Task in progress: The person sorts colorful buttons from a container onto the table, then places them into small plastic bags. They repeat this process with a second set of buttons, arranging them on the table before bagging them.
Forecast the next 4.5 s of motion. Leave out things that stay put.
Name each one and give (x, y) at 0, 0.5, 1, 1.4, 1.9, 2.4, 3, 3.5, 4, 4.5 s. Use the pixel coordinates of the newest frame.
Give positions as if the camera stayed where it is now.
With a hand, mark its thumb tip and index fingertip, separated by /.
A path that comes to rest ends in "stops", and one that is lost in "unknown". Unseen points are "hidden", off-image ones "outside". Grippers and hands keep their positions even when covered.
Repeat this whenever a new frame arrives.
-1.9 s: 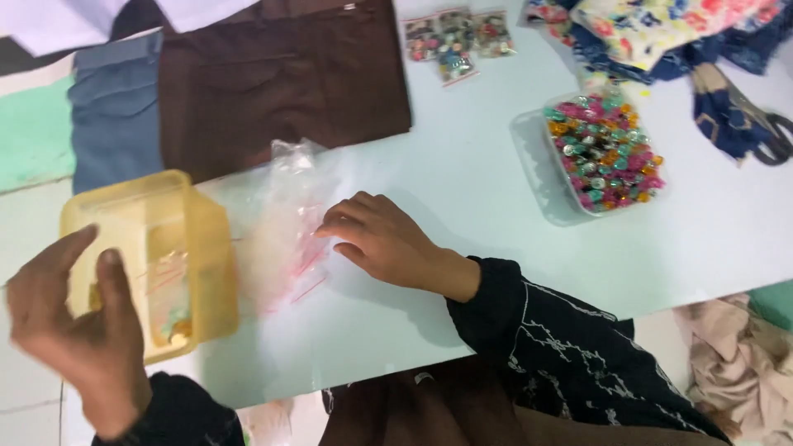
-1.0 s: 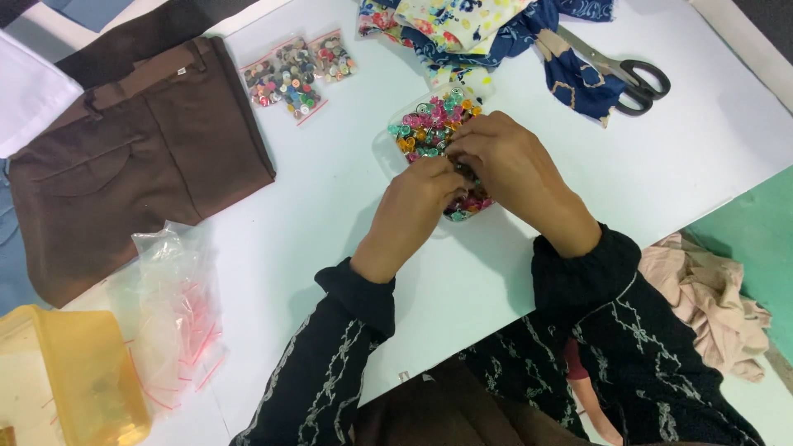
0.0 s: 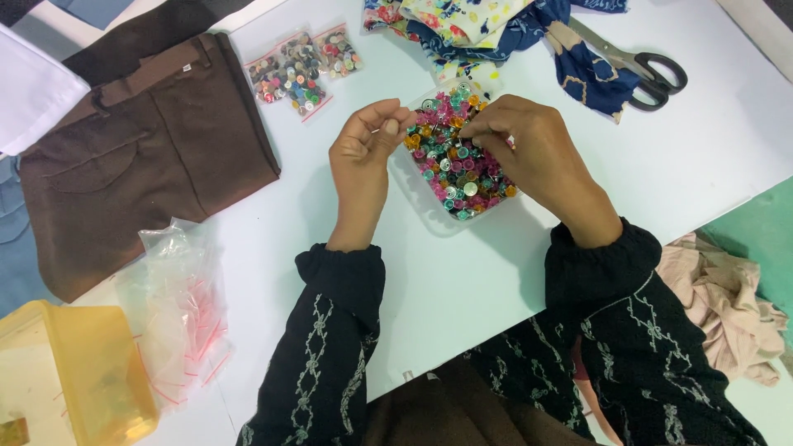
bunch of teal buttons: hidden hidden hidden (457, 136) (400, 194) (348, 247) stops
left hand: (395, 121)/(397, 102) (393, 124)/(397, 109) (402, 123)/(405, 119) (398, 136)/(416, 128) (319, 223)/(345, 210) (285, 228)/(292, 204) (319, 217)/(335, 195) (451, 185)/(455, 174) (443, 201)/(451, 184) (446, 196)/(454, 181)
right hand: (477, 136)/(464, 130) (472, 154)/(456, 146) (468, 152)/(461, 140) (464, 150)/(453, 131) (364, 245)/(345, 243) (361, 230)/(344, 229) (384, 218)/(370, 213) (482, 165)/(467, 158) (492, 176)/(486, 169) (485, 184)/(481, 179)

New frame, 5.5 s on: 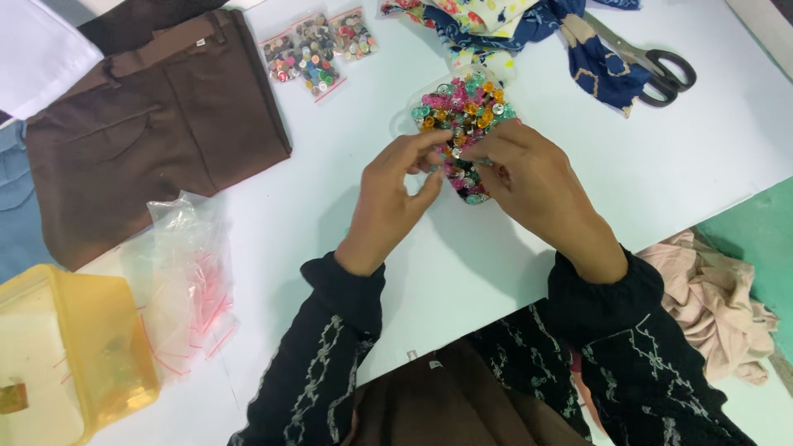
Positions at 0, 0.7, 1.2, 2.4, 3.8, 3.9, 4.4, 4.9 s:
bunch of teal buttons: hidden (344, 229) (338, 230) (297, 235) (304, 238) stops
left hand: (439, 172)/(450, 131) (336, 245)/(305, 191) (348, 253)/(313, 190) (326, 261)/(295, 193) (320, 258)/(303, 209) stops
right hand: (483, 168)/(469, 156) (344, 210)/(321, 211) (330, 233)/(312, 216) (303, 234)/(293, 225) (309, 241)/(298, 233) stops

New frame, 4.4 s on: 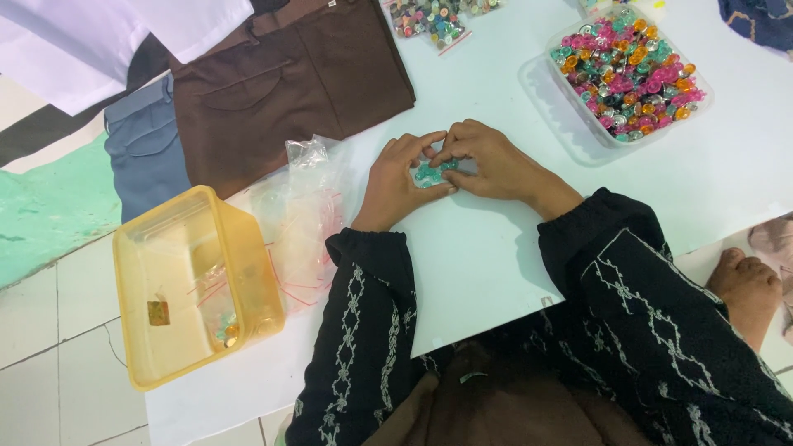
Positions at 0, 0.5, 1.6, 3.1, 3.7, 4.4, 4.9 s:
left hand: (453, 191)/(445, 136) (455, 190)/(446, 134) (453, 187)/(447, 131) (447, 179)/(438, 128) (444, 179)/(434, 137) (448, 170)/(447, 136) (450, 171)/(452, 139)
right hand: (443, 173)/(433, 163) (443, 174)/(433, 162) (445, 169)/(434, 161) (454, 162)/(445, 159) (457, 163)/(445, 154) (456, 165)/(447, 159) (482, 155)/(474, 151)

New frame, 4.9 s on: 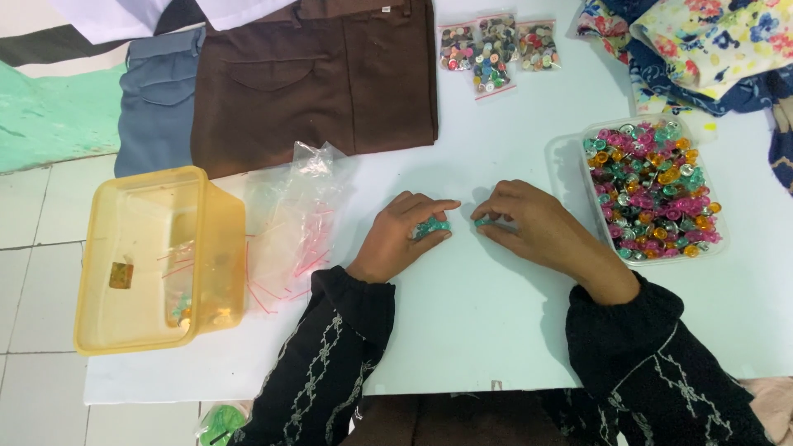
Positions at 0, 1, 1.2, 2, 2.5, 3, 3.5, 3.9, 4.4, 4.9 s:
bunch of teal buttons: (436, 227) (461, 224) (461, 224) (463, 224) (462, 224) (459, 225) (459, 228) stops
left hand: (446, 232)/(457, 203) (460, 239)/(467, 192) (460, 239)/(467, 193) (453, 238)/(462, 197) (443, 234)/(454, 195) (448, 235)/(458, 204) (455, 242)/(463, 197) (470, 245)/(476, 199) (462, 240)/(472, 201) (452, 239)/(459, 194)
right hand: (483, 227)/(476, 220) (476, 229)/(472, 211) (467, 232)/(462, 211) (473, 235)/(467, 213) (488, 228)/(480, 213) (471, 232)/(465, 216) (470, 235)/(464, 216) (467, 238)/(465, 221) (479, 234)/(473, 217) (472, 227)/(462, 223)

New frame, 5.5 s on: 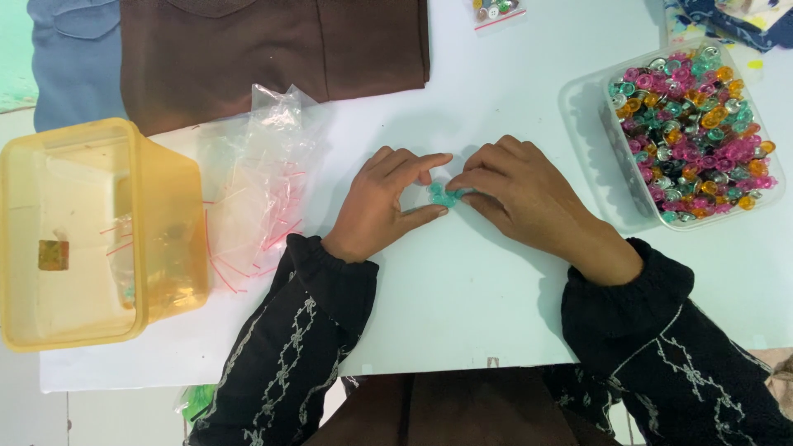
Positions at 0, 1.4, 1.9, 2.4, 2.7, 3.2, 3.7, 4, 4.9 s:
small clear zip bag with red seal: hidden hidden hidden hidden hidden hidden hidden (258, 255) (388, 147)
left hand: (442, 206)/(450, 157) (447, 200)/(458, 164) (448, 203)/(461, 161) (446, 200)/(460, 160) (448, 201)/(456, 161) (406, 254)/(395, 207) (263, 292)/(237, 279) (269, 291)/(246, 274) (377, 148)/(373, 131)
right hand: (463, 193)/(457, 188) (465, 205)/(455, 182) (477, 205)/(465, 184) (467, 200)/(458, 179) (469, 202)/(457, 176) (456, 207)/(440, 167) (249, 259)/(215, 250) (256, 239)/(257, 241) (453, 183)/(443, 157)

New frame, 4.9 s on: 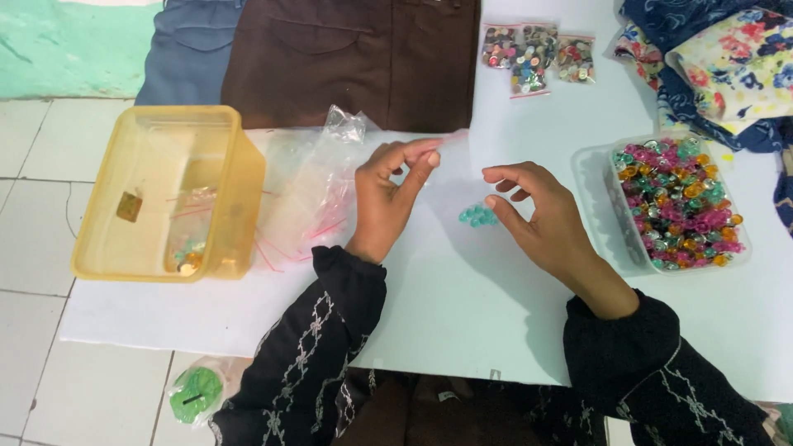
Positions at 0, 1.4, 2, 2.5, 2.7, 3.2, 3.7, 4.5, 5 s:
small clear zip bag with red seal: (446, 159) (474, 207) (473, 219) (467, 221) (468, 220) (461, 215) (451, 214) (447, 201) (451, 213)
left hand: (437, 158)/(437, 145) (471, 210)/(476, 194) (469, 212)/(471, 212) (474, 217)/(458, 215) (473, 217)/(453, 214) (471, 223)/(459, 199) (473, 225)/(476, 186) (456, 211)/(460, 180) (475, 225)/(475, 187)
right hand: (491, 198)/(485, 177) (498, 203)/(488, 195) (496, 203)/(485, 198) (485, 215)/(476, 217) (485, 213)/(479, 215) (480, 222)/(470, 211) (472, 231)/(464, 219) (467, 242)/(460, 219) (457, 250)/(459, 231)

